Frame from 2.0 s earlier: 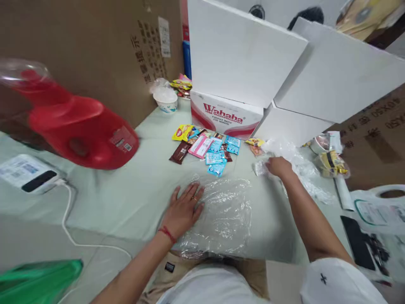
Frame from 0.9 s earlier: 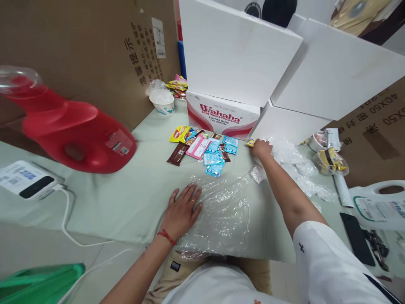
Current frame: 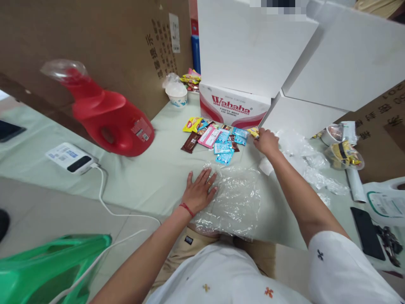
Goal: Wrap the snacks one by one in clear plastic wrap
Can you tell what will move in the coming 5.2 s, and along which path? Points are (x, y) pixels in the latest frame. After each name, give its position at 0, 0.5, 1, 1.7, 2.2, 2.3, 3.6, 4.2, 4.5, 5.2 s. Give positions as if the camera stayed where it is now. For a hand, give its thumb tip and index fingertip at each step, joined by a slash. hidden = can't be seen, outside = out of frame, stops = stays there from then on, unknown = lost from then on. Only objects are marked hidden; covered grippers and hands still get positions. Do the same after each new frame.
clear plastic wrap sheet: (229, 201) (229, 201) (229, 201) (228, 194) (230, 185) (226, 182) (216, 186) (232, 190) (238, 192) (243, 194)
yellow snack packet: (254, 133) (224, 192) (228, 195) (228, 195) (228, 195) (228, 195) (221, 191) (229, 191) (233, 194) (245, 197)
left hand: (215, 190)/(217, 176) (213, 187)/(217, 175) (207, 188)/(208, 171) (195, 207)/(198, 206) (206, 177)/(203, 176) (197, 174)/(196, 170) (208, 167)/(204, 166) (226, 183)/(227, 188) (226, 188)/(228, 182) (238, 193)/(241, 190)
right hand: (252, 140)/(258, 136) (229, 202)/(223, 183) (238, 212)/(237, 189) (261, 214)/(256, 215) (260, 185)/(258, 185) (253, 172)/(252, 169) (228, 200)/(217, 195) (228, 201)/(220, 201) (254, 188)/(249, 182) (245, 193)/(243, 194)

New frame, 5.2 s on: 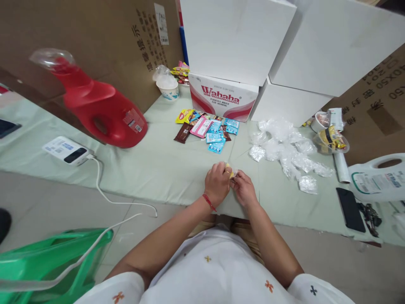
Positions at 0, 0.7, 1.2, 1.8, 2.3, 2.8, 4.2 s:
clear plastic wrap sheet: (232, 174) (231, 181) (361, 150) (341, 138) stops
yellow snack packet: (232, 174) (234, 179) (359, 151) (341, 139) stops
clear plastic wrap sheet: (257, 153) (257, 153) (257, 153) (257, 153) (248, 154) (239, 171) (237, 171)
left hand: (229, 176)/(231, 173) (239, 179)/(231, 174) (216, 182)/(214, 179) (216, 185)/(218, 184) (217, 186)/(220, 187) (236, 170)/(234, 170) (230, 165)/(226, 171)
right hand: (234, 174)/(232, 176) (239, 182)/(237, 175) (361, 157)/(353, 156) (344, 146)/(337, 143) (252, 158)/(251, 153) (240, 171)/(241, 174) (260, 176)/(260, 181)

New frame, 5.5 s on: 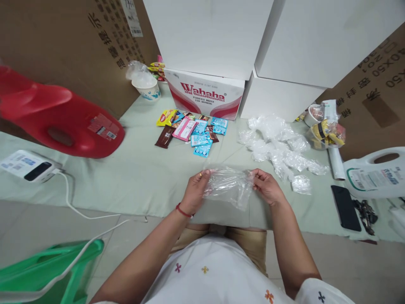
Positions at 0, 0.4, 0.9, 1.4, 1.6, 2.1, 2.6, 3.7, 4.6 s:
clear plastic wrap sheet: (228, 185) (230, 182) (227, 176) (231, 181) (230, 180) (232, 179) (235, 183) (219, 186) (233, 183)
left hand: (212, 170)/(216, 175) (201, 164)/(206, 166) (223, 183)/(220, 196) (239, 191)/(232, 194) (252, 206)/(244, 196) (246, 197)/(241, 194) (239, 186)/(234, 189) (185, 199)/(180, 188) (216, 176)/(219, 169)
right hand: (250, 177)/(250, 177) (267, 172)/(268, 174) (253, 200)/(248, 197) (253, 198)/(252, 199) (255, 197)/(252, 197) (258, 194)/(256, 194) (265, 189)/(263, 189) (231, 168)/(230, 172) (253, 170)/(252, 175)

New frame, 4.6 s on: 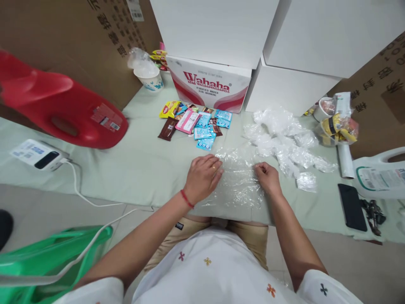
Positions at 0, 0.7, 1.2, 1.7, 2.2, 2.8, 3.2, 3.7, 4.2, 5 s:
clear plastic wrap sheet: (235, 177) (227, 184) stops
blue snack packets: (205, 138) (205, 138) (204, 139) (206, 143) (223, 149) (230, 173) (230, 176) stops
blue snack packet: (204, 121) (204, 121) (204, 121) (204, 121) (204, 121) (204, 121) (200, 121) (214, 134) (210, 166) (219, 170)
left hand: (218, 170)/(221, 164) (212, 176)/(214, 162) (211, 176)/(214, 162) (211, 176)/(213, 163) (211, 175)/(211, 161) (211, 175)/(211, 161) (210, 175)/(211, 161) (211, 175)/(212, 162) (211, 176)/(211, 167) (211, 175)/(212, 161)
right hand: (256, 165)/(255, 170) (201, 140)/(199, 127) (210, 134)/(204, 134) (210, 143)/(200, 141) (225, 158)/(217, 142) (224, 172)/(220, 155) (197, 126)/(200, 113) (214, 127)/(212, 124) (217, 167)/(200, 160) unknown

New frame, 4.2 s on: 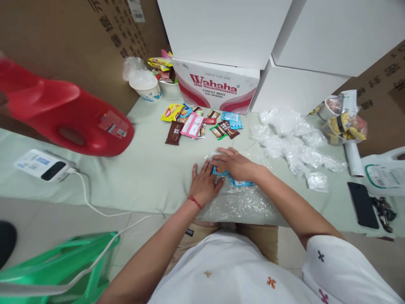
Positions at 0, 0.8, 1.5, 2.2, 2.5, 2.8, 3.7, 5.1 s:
blue snack packet: (221, 170) (231, 174) (239, 177) stops
pair of blue snack packets: (232, 120) (232, 120) (232, 120) (228, 118) (239, 109) (243, 168) (263, 168) (229, 171)
left hand: (222, 179)/(220, 170) (222, 178)/(222, 164) (211, 195)/(216, 193) (181, 200)/(187, 197) (191, 184)/(196, 180) (218, 179)/(222, 173) (238, 186)/(245, 173) (222, 226)/(231, 215)

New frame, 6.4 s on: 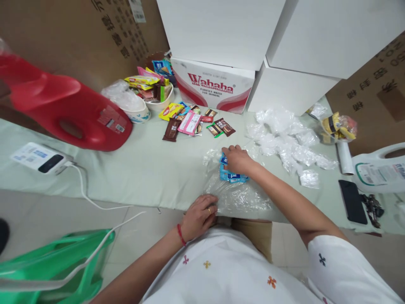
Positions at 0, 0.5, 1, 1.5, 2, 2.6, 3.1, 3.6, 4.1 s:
clear plastic wrap sheet: (237, 184) (237, 184) (233, 166) (234, 162) (236, 166) (235, 168) (234, 173) stops
pair of blue snack packets: (225, 164) (231, 164) (231, 164) (231, 164) (236, 164) (236, 166) (224, 172) (231, 176) (231, 176)
left hand: (214, 212)/(219, 212) (208, 208)/(214, 209) (208, 171)/(210, 172) (228, 175)/(238, 170) (243, 168)/(232, 161) (232, 169)/(237, 167) (208, 158)/(206, 159) (221, 167)/(219, 171) (221, 164)/(219, 168)
right hand: (225, 166)/(222, 152) (244, 207)/(234, 181) (257, 166)/(255, 170) (248, 149)/(242, 142) (234, 148)/(232, 149) (240, 157)/(236, 160) (238, 181)/(227, 179) (241, 178)/(234, 168) (236, 179)/(231, 172)

